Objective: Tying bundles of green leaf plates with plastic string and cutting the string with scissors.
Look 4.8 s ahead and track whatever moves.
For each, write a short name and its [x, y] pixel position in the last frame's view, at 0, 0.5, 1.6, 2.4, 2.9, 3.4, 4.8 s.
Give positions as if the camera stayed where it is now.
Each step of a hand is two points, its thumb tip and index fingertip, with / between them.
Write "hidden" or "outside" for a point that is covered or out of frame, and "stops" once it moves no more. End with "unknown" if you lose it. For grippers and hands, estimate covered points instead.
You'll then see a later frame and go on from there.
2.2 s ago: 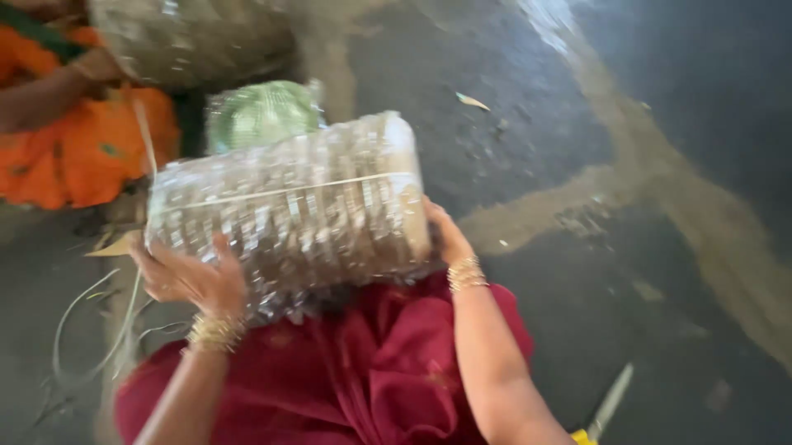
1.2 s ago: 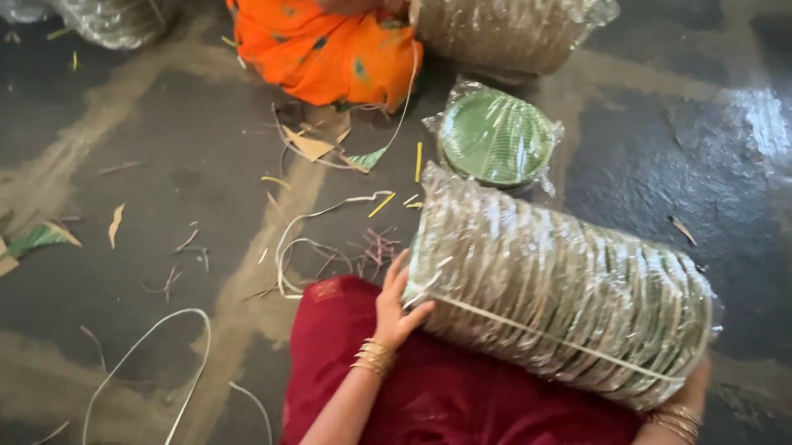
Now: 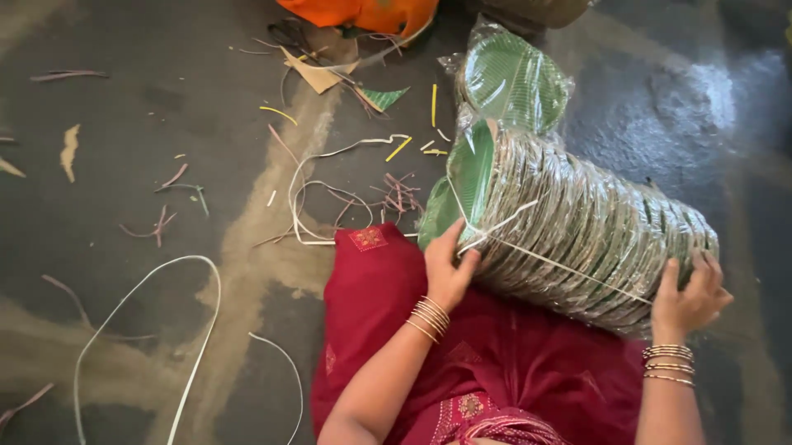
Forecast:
long plastic-wrapped bundle of leaf plates: [572, 232] [559, 242] [560, 227] stops
long white plastic string: [188, 257] [188, 257] [374, 161] [582, 287] [715, 367] outside [682, 413]
left hand: [467, 246]/[455, 220] [328, 223]/[328, 210] [507, 316]/[511, 309] [444, 300]/[443, 288] [520, 394]/[566, 395] [504, 392]/[541, 399] [582, 319]/[588, 296]
right hand: [670, 266]/[689, 258] [656, 291]/[686, 280] [564, 284]/[555, 260] unknown

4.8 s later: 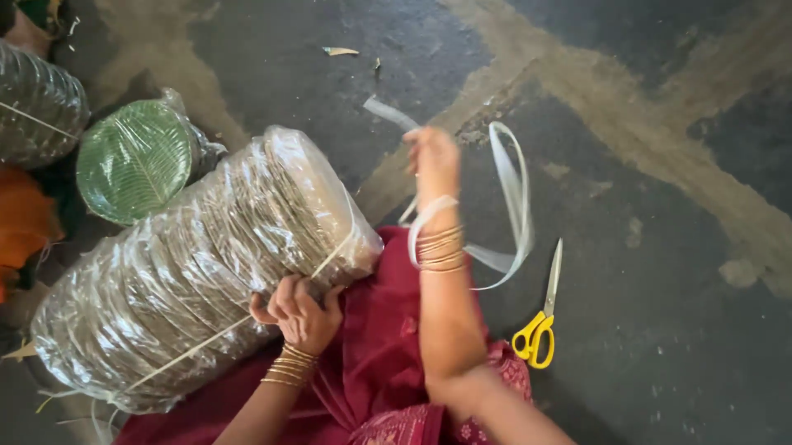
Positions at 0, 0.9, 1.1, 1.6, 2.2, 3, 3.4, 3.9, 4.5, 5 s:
long plastic-wrapped bundle of leaf plates: [208, 272] [234, 249] [249, 264] [244, 271] [253, 274] [254, 278] [265, 267] [214, 265] [226, 273] [211, 279]
long white plastic string: [517, 198] [517, 198] [520, 197] [529, 199] [528, 201] [520, 204] [523, 199] [518, 202] [486, 200] [466, 220]
left hand: [337, 285]/[305, 279] [335, 163]/[322, 141] [342, 153]/[317, 136] [359, 197]/[372, 197] [354, 214]/[364, 217] [346, 212]/[354, 220] [354, 208]/[361, 214] [368, 192]/[376, 193] [386, 134]/[392, 125] [406, 164]/[407, 162]
right hand: [427, 138]/[416, 141] [378, 200]/[371, 194] [375, 203]/[377, 201] [381, 217]/[386, 211] [378, 224]/[374, 219] [375, 227]/[371, 223] [373, 227]/[367, 223] [374, 227]/[371, 221] [371, 262]/[368, 256] [361, 284]/[357, 273]

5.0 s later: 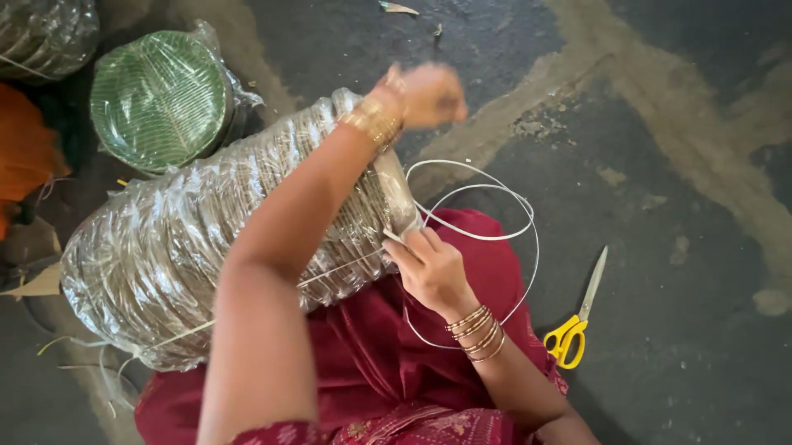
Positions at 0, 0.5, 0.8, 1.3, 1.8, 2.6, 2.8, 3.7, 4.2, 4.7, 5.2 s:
long plastic-wrapped bundle of leaf plates: [229, 232] [246, 246] [250, 237] [265, 226] [278, 223] [274, 221] [268, 227] [287, 255] [261, 268] [256, 263] [256, 263]
long white plastic string: [514, 195] [513, 194] [526, 190] [541, 195] [540, 194] [527, 181] [491, 188] [511, 170] [513, 174] [508, 169] [510, 168]
left hand: [450, 122]/[450, 120] [397, 189]/[401, 191] [409, 173]/[409, 171] [392, 229]/[388, 213] [390, 150]/[394, 149] [381, 114]/[347, 86] [340, 108]/[333, 117] [389, 188]/[364, 173] [369, 191]/[372, 188] [369, 190]/[373, 191] [371, 196]/[373, 198]
right hand: [390, 253]/[386, 242] [390, 270]/[383, 260] [383, 264]/[384, 258] [433, 208]/[429, 200] [409, 192]/[408, 188] [403, 194]/[403, 190] [388, 209]/[395, 216] [394, 191]/[397, 192] [383, 194]/[383, 192] [382, 202]/[377, 199] [381, 207]/[367, 200]

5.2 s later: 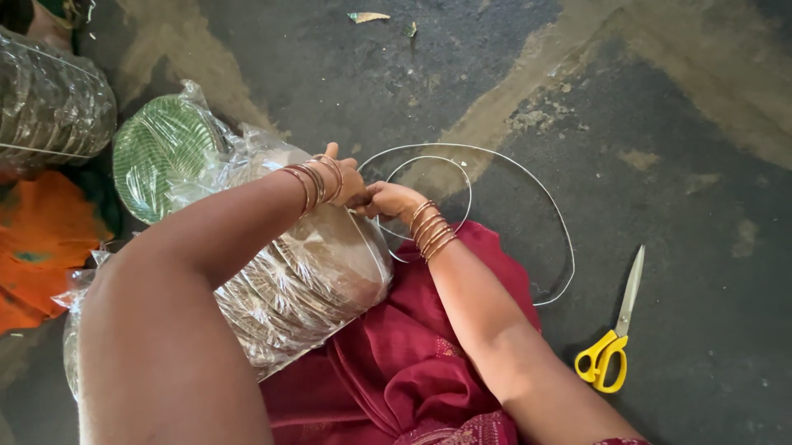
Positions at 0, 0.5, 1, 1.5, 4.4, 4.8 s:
long plastic-wrapped bundle of leaf plates: [235, 292] [235, 292] [235, 292] [235, 292] [235, 292] [235, 252]
long white plastic string: [495, 152] [494, 152] [497, 150] [494, 155] [508, 236] [491, 296]
left hand: [345, 206]/[350, 207] [343, 201]/[352, 202] [351, 191]/[349, 182] [362, 215]/[367, 197] [416, 186]/[416, 184] [428, 252]/[429, 244]
right hand: [361, 214]/[347, 209] [358, 210]/[352, 203] [360, 205]/[355, 188] [366, 208]/[355, 182] unknown

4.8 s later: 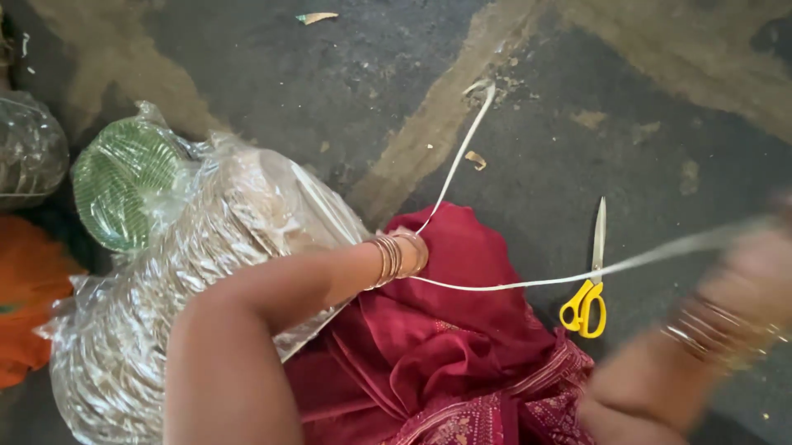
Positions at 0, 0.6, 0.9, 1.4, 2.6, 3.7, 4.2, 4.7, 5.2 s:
long white plastic string: [476, 289] [478, 224] [472, 219] [424, 303] [428, 300] [424, 298] [414, 312] [422, 292] [425, 285]
left hand: [411, 254]/[411, 245] [405, 279]/[405, 256] [423, 308]/[420, 278] [361, 243]/[365, 225] [324, 192]/[335, 174] [347, 195]/[343, 174] [316, 211]/[308, 200] [281, 178]/[282, 175] [302, 184]/[306, 179]
right hand: [748, 153]/[786, 133] [338, 158]/[334, 161] [334, 164]/[325, 164] [330, 191]/[330, 182] [363, 199]/[360, 193] [342, 193]/[336, 188] [327, 206]/[327, 207] [326, 194]/[325, 194] [334, 202]/[328, 198]

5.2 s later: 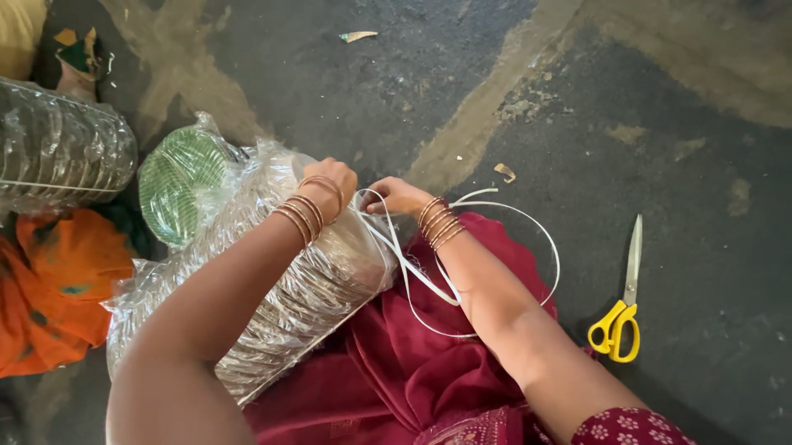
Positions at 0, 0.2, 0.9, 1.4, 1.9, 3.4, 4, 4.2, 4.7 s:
long white plastic string: [452, 300] [455, 292] [406, 236] [364, 188] [401, 192] [433, 134] [431, 145] [431, 158] [439, 158]
right hand: [369, 212]/[364, 208] [373, 193]/[370, 186] [503, 142]/[496, 143] [391, 238]/[415, 225] [405, 229]/[413, 207] [388, 219]/[375, 205] [391, 216]/[385, 210] [390, 217]/[383, 204] [392, 217]/[379, 204]

